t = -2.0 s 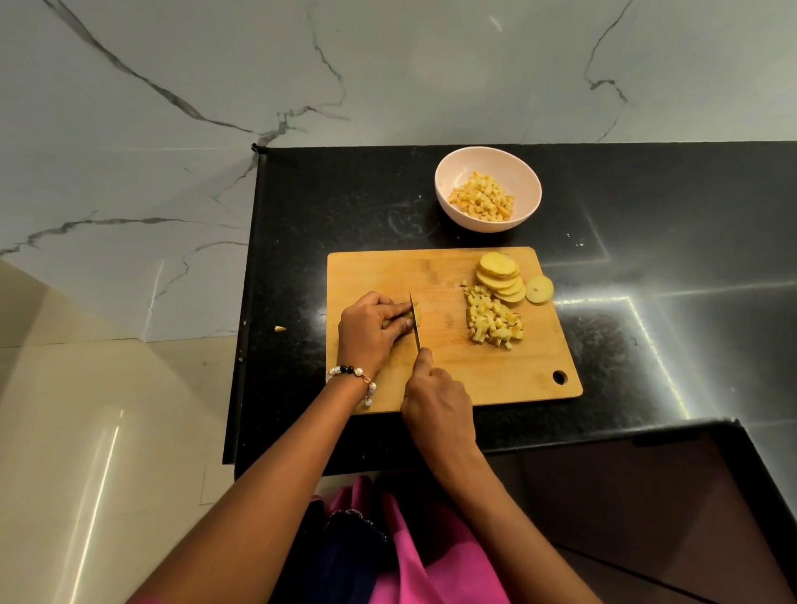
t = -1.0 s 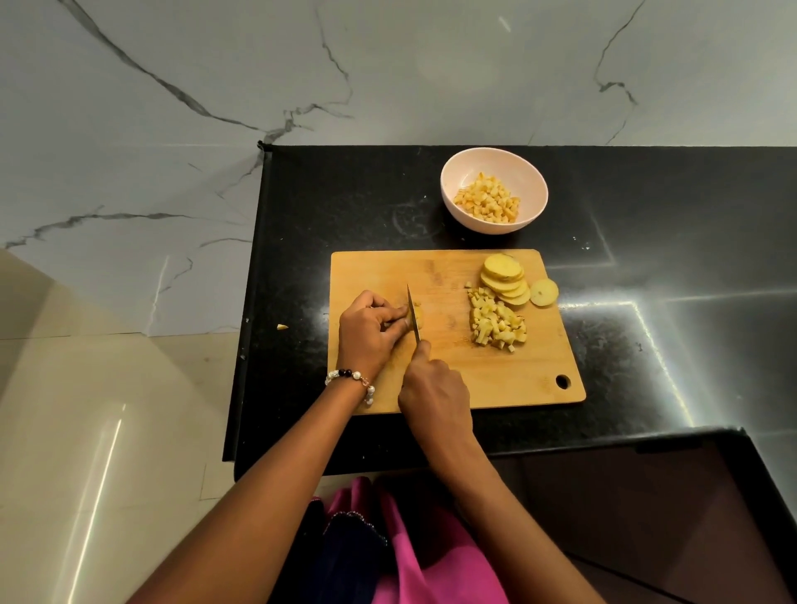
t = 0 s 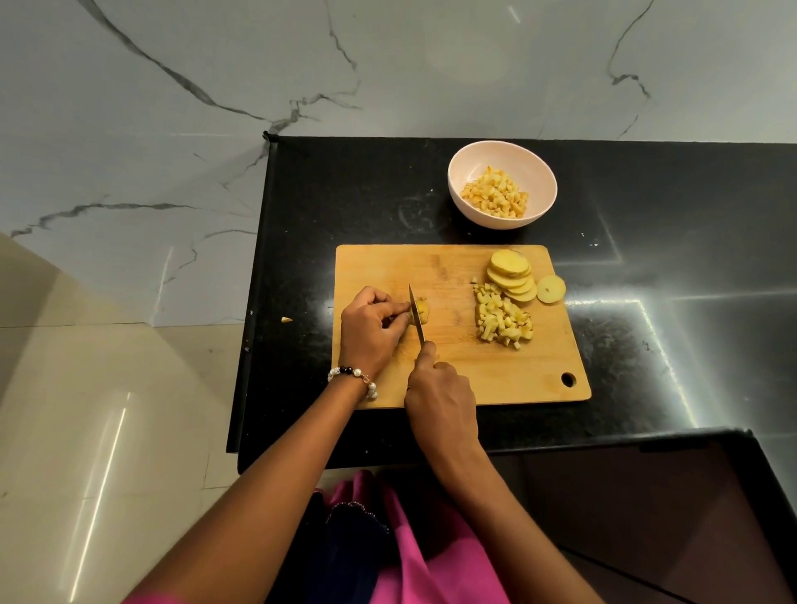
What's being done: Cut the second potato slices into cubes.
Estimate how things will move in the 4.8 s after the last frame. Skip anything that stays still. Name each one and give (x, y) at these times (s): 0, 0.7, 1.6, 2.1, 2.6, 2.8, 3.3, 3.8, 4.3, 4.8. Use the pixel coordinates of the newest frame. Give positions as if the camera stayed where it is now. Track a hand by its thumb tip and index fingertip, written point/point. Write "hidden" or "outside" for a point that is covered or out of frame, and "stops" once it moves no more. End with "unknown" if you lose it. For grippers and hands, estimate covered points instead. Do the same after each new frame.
small knife with yellow handle: (420, 329) (437, 333) (445, 328) (436, 325) (459, 325) (438, 327) (432, 319) (445, 327) (428, 321) (437, 332)
left hand: (406, 313)/(404, 303) (401, 304)/(402, 299) (428, 312)/(427, 282) (429, 310)/(427, 275) (425, 316)/(420, 275) (420, 314)/(417, 272) (422, 312)/(419, 277) (422, 311)/(417, 277) (419, 312)/(417, 284) (421, 312)/(417, 285)
right hand: (432, 369)/(438, 329) (439, 352)/(441, 335) (446, 346)/(450, 322) (445, 391)/(450, 357) (461, 348)/(472, 316) (441, 347)/(447, 319) (439, 347)/(444, 313) (448, 346)/(454, 322) (438, 354)/(442, 318) (443, 368)/(450, 327)

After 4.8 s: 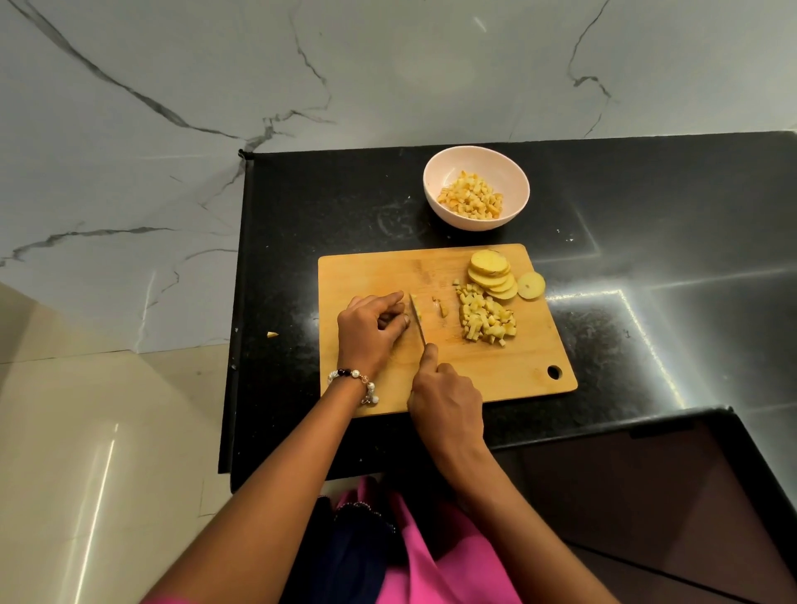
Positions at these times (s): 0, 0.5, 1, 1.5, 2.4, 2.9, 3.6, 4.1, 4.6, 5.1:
small knife with yellow handle: (422, 335) (417, 332) (407, 322) (419, 338) (419, 328) (474, 319) (509, 322) (532, 288) (537, 274) (537, 279)
small bunch of potato strips: (401, 315) (398, 317) (397, 317) (399, 321) (421, 311) (464, 313) hidden hidden hidden hidden
left hand: (406, 317)/(400, 291) (398, 322)/(391, 287) (398, 316)/(386, 276) (400, 317)/(386, 274) (366, 298)/(369, 280) (384, 309)/(387, 288) (441, 311)/(461, 282) (480, 263)/(479, 249) (504, 267)/(485, 238) (499, 259)/(481, 236)
right hand: (431, 371)/(435, 329) (419, 352)/(423, 322) (413, 348)/(415, 325) (428, 370)/(432, 332) (426, 354)/(433, 320) (480, 344)/(483, 311) (526, 353)/(532, 331) (535, 305)/(543, 291) (545, 289)/(552, 279) (545, 290)/(546, 281)

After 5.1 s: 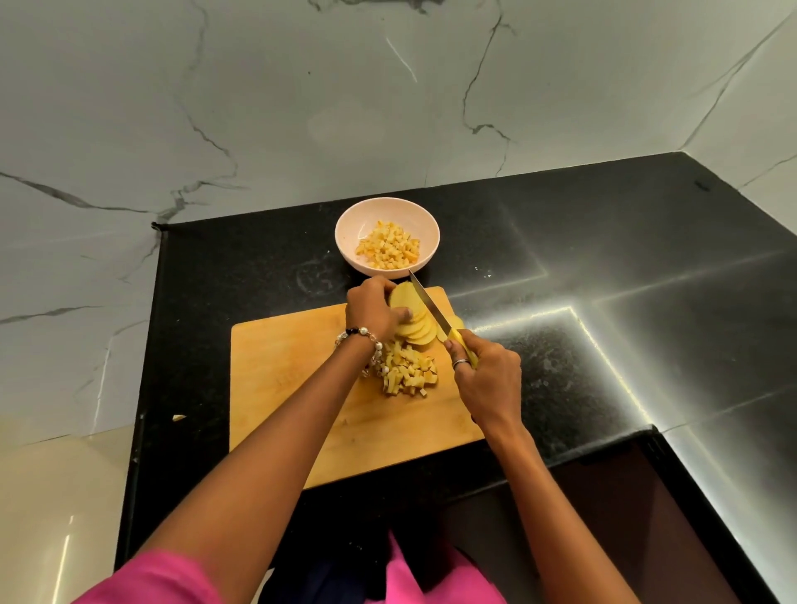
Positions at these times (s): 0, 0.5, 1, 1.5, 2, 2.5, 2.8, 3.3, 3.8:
small knife with yellow handle: (445, 325) (393, 340) (342, 379) (338, 382) (347, 404) (339, 382) (338, 380) (335, 382) (348, 414)
round potato slice: (407, 299) (333, 358) (318, 365) stops
left hand: (411, 307)/(393, 286) (310, 341)/(320, 331) (326, 379)/(304, 333) (327, 375)/(299, 325) stops
right hand: (452, 336)/(456, 325) (398, 352)/(401, 341) (349, 407)/(357, 375) (360, 421)/(359, 376) (365, 451)/(369, 398) (355, 417)/(355, 372) (352, 410)/(356, 369) (353, 415)/(353, 368) (372, 495)/(373, 433)

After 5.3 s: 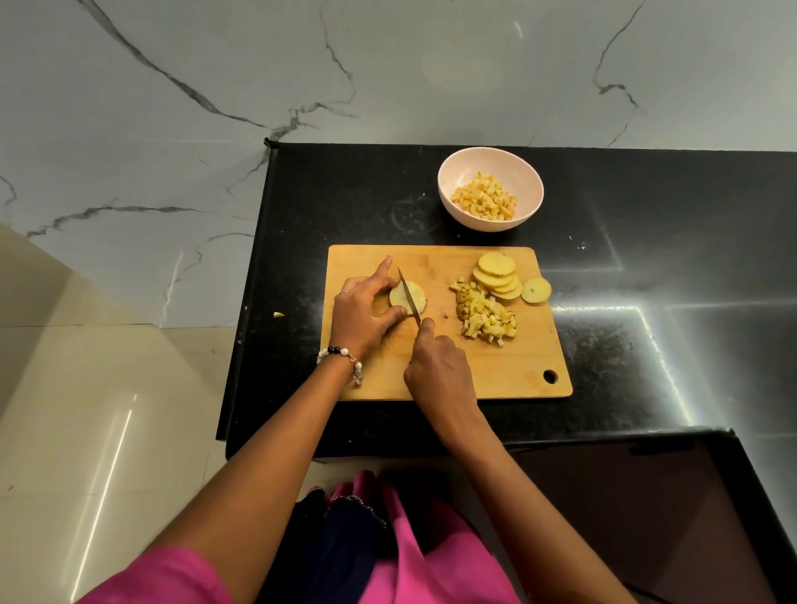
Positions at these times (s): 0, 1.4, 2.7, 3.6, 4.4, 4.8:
small knife with yellow handle: (416, 314) (410, 320) (416, 345) (451, 324) (435, 315) (418, 316)
left hand: (405, 306)/(386, 255) (403, 307)/(383, 257) (395, 304)/(385, 268) (409, 299)/(410, 269) (402, 315)/(393, 269) (409, 313)/(394, 273)
right hand: (429, 344)/(431, 306) (427, 355)/(429, 316) (427, 385)/(436, 338) (457, 346)/(462, 324) (442, 346)/(444, 312) (428, 349)/(432, 313)

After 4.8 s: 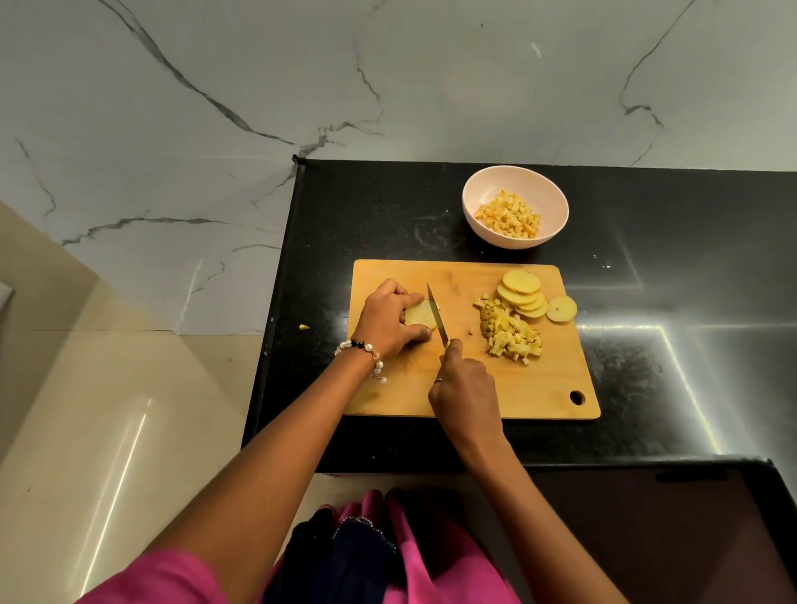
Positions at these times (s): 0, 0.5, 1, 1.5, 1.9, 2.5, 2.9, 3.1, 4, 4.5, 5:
small knife with yellow handle: (443, 333) (443, 342) (453, 339) (430, 327) (436, 337) (437, 339) (449, 348) (474, 342) (437, 336) (427, 328) (440, 344)
right hand: (453, 366)/(457, 329) (454, 394)/(463, 352) (461, 379)/(471, 339) (443, 360)/(448, 325) (452, 380)/(458, 338) (450, 418)/(457, 374) (462, 411)/(471, 367) (487, 383)/(499, 338) (447, 377)/(452, 334) (440, 364)/(441, 328) (451, 387)/(461, 344)

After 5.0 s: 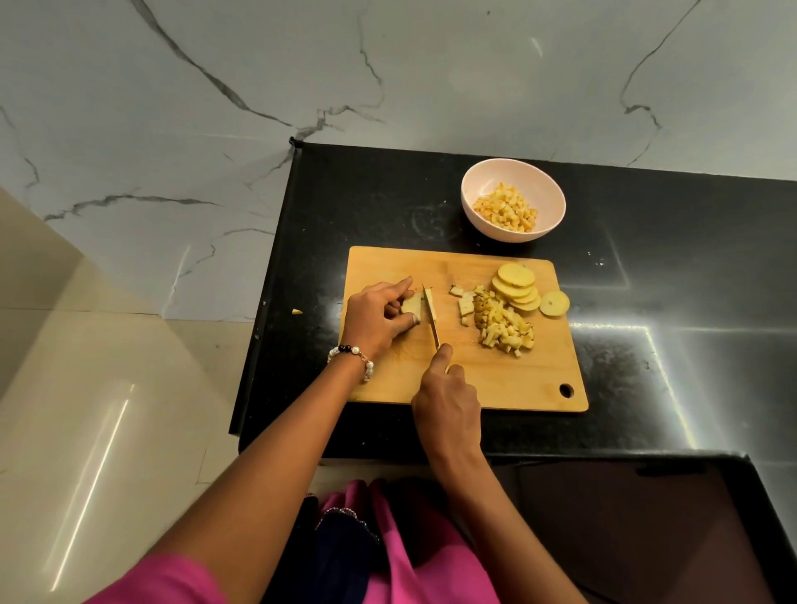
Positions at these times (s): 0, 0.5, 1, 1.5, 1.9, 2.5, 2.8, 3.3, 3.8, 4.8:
small knife with yellow handle: (435, 333) (437, 333) (436, 333) (442, 328) (424, 328) (425, 331) (446, 330) (417, 325) (418, 339) (443, 318)
round potato slice: (411, 306) (412, 305) (411, 304) (412, 304) (410, 305) (409, 304) (408, 306) (406, 305) (408, 306) (447, 294)
left hand: (415, 317)/(409, 275) (415, 318)/(410, 260) (416, 314)/(405, 264) (417, 315)/(406, 264) (412, 312)/(400, 261) (416, 311)/(405, 262) (412, 312)/(402, 259) (407, 308)/(398, 263) (406, 307)/(402, 265) (374, 285)/(393, 269)
right hand: (443, 376)/(455, 333) (448, 373)/(454, 328) (446, 372)/(455, 331) (448, 363)/(458, 327) (434, 372)/(444, 328) (431, 380)/(444, 338) (452, 371)/(467, 327) (424, 363)/(435, 324) (422, 393)/(434, 351) (448, 360)/(461, 322)

